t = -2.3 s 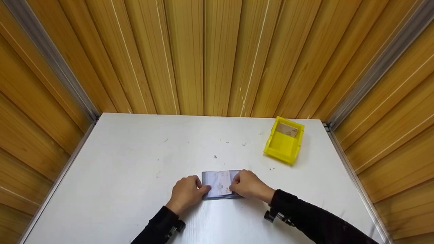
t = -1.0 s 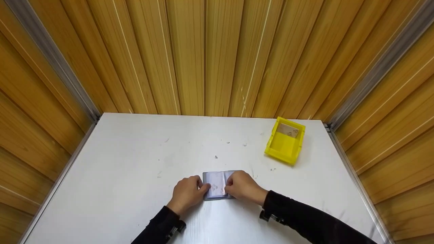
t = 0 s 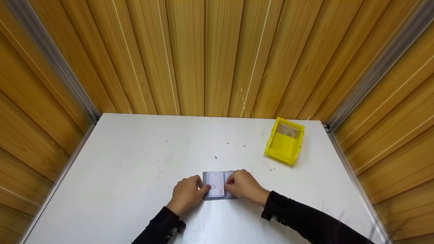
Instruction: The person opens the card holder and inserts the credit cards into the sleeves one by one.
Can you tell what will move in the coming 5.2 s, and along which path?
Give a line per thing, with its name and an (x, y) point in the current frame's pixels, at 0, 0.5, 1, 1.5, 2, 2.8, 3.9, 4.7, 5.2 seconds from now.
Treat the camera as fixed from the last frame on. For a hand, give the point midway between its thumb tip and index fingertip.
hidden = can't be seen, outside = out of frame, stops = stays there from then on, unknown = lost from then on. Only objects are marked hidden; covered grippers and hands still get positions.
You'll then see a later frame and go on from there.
gray card holder: (223, 186) (225, 185) (225, 185) (226, 185) (240, 183) (231, 185) (223, 192) (222, 186) (223, 185)
left hand: (208, 191) (209, 190) (209, 190) (209, 190) (208, 188) (210, 193) (205, 190) (214, 184) (217, 184)
right hand: (230, 190) (243, 178) (249, 185) (261, 182) (268, 173) (248, 172) (214, 184) (222, 185) (231, 188)

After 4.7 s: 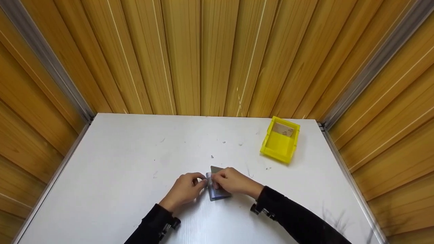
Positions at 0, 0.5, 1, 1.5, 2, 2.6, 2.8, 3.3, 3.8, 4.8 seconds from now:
gray card holder: (218, 185) (219, 185) (219, 185) (218, 185) (218, 183) (232, 173) (237, 163) (228, 164) (221, 178) (227, 182)
right hand: (219, 185) (227, 187) (235, 185) (228, 182) (226, 180) (238, 169) (242, 162) (234, 170) (222, 187) (241, 182)

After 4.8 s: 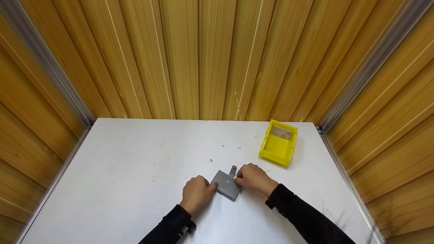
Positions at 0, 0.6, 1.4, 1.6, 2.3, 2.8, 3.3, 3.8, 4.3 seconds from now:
gray card holder: (226, 185) (222, 185) (219, 185) (219, 185) (219, 185) (219, 185) stops
right hand: (240, 185) (236, 190) (235, 194) (238, 187) (239, 185) (232, 186) (226, 188) stops

